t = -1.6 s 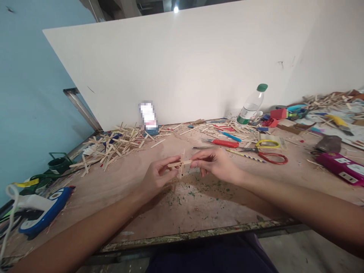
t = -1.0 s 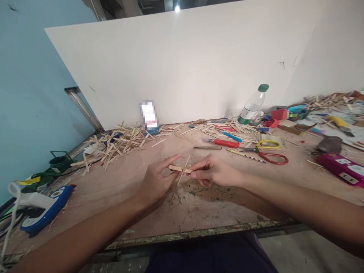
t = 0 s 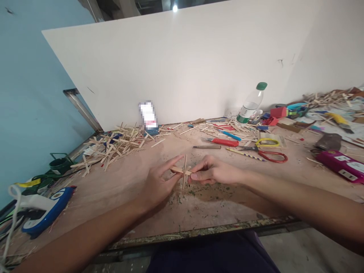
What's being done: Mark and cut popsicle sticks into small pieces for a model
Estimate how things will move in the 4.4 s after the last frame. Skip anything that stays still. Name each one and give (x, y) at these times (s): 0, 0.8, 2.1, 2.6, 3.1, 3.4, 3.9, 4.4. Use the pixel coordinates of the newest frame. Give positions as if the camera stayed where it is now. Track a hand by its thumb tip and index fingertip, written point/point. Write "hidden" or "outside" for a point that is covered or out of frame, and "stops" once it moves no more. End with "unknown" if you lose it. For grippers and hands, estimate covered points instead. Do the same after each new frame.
crossed popsicle stick assembly: (184, 172) (186, 163) (186, 165) (187, 165) (185, 161) (182, 156) stops
left hand: (182, 172)/(183, 156) (177, 163)/(179, 162) (179, 170)/(179, 174) (181, 171)/(180, 177) (178, 167)/(179, 170) (175, 158)/(175, 160) stops
right hand: (188, 179)/(190, 185) (190, 167)/(189, 169) (187, 172)/(196, 183) (193, 174)/(205, 183) (186, 168)/(206, 177) (195, 156)/(190, 152) (192, 155)/(195, 164) (190, 156)/(196, 164)

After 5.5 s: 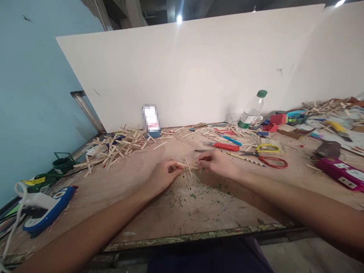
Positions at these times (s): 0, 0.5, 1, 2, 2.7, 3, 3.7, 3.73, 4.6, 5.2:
left hand: (185, 169)/(184, 169) (170, 160)/(174, 157) (177, 160)/(178, 159) (178, 164)/(180, 166) (178, 164)/(180, 166) (178, 163)/(180, 165) (178, 162)/(179, 162) (177, 162)/(179, 162) (180, 166)/(181, 168) (183, 168)/(182, 165)
right hand: (196, 163)/(198, 167) (197, 156)/(196, 158) (198, 159)/(195, 160) (199, 160)/(198, 165) (199, 161)/(198, 165) (199, 161)/(197, 164) (197, 160)/(196, 163) (197, 160)/(196, 163) (195, 168)/(196, 173) (193, 167)/(195, 165)

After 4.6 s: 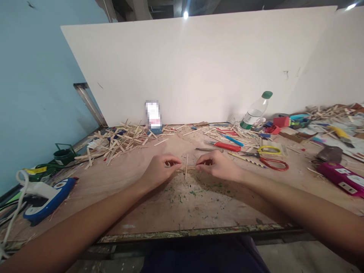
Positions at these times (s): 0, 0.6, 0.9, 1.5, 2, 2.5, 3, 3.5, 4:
crossed popsicle stick assembly: (187, 168) (187, 159) (188, 164) (188, 167) (188, 167) (187, 168) (188, 166) stops
left hand: (182, 164)/(182, 166) (184, 166)/(184, 163) (185, 169)/(181, 167) (183, 173)/(184, 170) (183, 171)/(184, 170) (183, 170)/(184, 167) (184, 170)/(184, 168) (184, 163)/(183, 168) (182, 162)/(182, 164)
right hand: (196, 167)/(197, 172) (194, 165)/(196, 164) (196, 166)/(196, 167) stops

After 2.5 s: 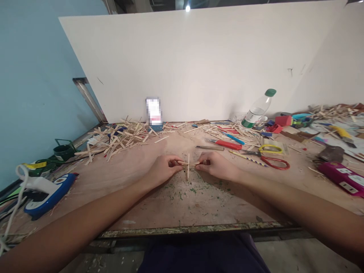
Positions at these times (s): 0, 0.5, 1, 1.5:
left hand: (184, 167)/(185, 164) (185, 167)/(185, 166) (185, 161)/(184, 165) (183, 159)/(183, 162)

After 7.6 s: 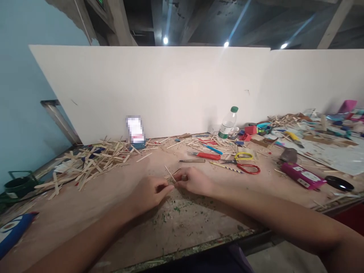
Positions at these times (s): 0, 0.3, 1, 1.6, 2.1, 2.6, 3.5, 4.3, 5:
crossed popsicle stick assembly: (171, 176) (173, 173) (173, 168) (170, 169) (129, 149) hidden hidden hidden hidden
left hand: (173, 186)/(164, 196) (174, 189)/(168, 199) (168, 176)/(166, 176) (166, 175)/(167, 181) (129, 144)/(130, 148) unknown
right hand: (177, 185)/(170, 184) (179, 181)/(173, 183) (176, 178)/(177, 177) (175, 178)/(177, 178) (172, 176)/(179, 182) (172, 178)/(180, 184) (212, 136)/(210, 137) (225, 153)/(225, 150) (223, 144)/(224, 141)

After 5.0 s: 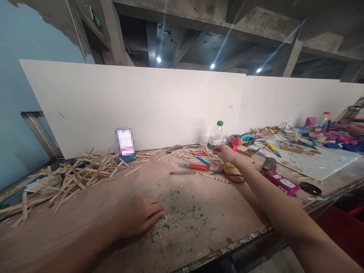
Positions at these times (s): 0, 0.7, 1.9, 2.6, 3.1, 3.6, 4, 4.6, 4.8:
wooden popsicle stick: hidden hidden (178, 176) (159, 190) (157, 187) (155, 193) (153, 198) stops
wooden popsicle stick: hidden hidden hidden (175, 206) (175, 206) (175, 206) (174, 208) (173, 191) (173, 186)
left hand: (164, 211)/(158, 219) (164, 211)/(159, 218) (162, 197)/(163, 188) (160, 191)/(157, 200) (157, 188)/(156, 196) (157, 191)/(161, 189) (159, 202)/(161, 206) (158, 195)/(155, 202) (147, 178)/(146, 183)
right hand: (211, 155)/(212, 152) (210, 162)/(211, 159) (186, 179)/(182, 179) (171, 196)/(163, 192) (183, 181)/(180, 189) (176, 199)/(175, 200) (183, 205)/(181, 207) (181, 184)/(179, 191) (182, 185)/(179, 191)

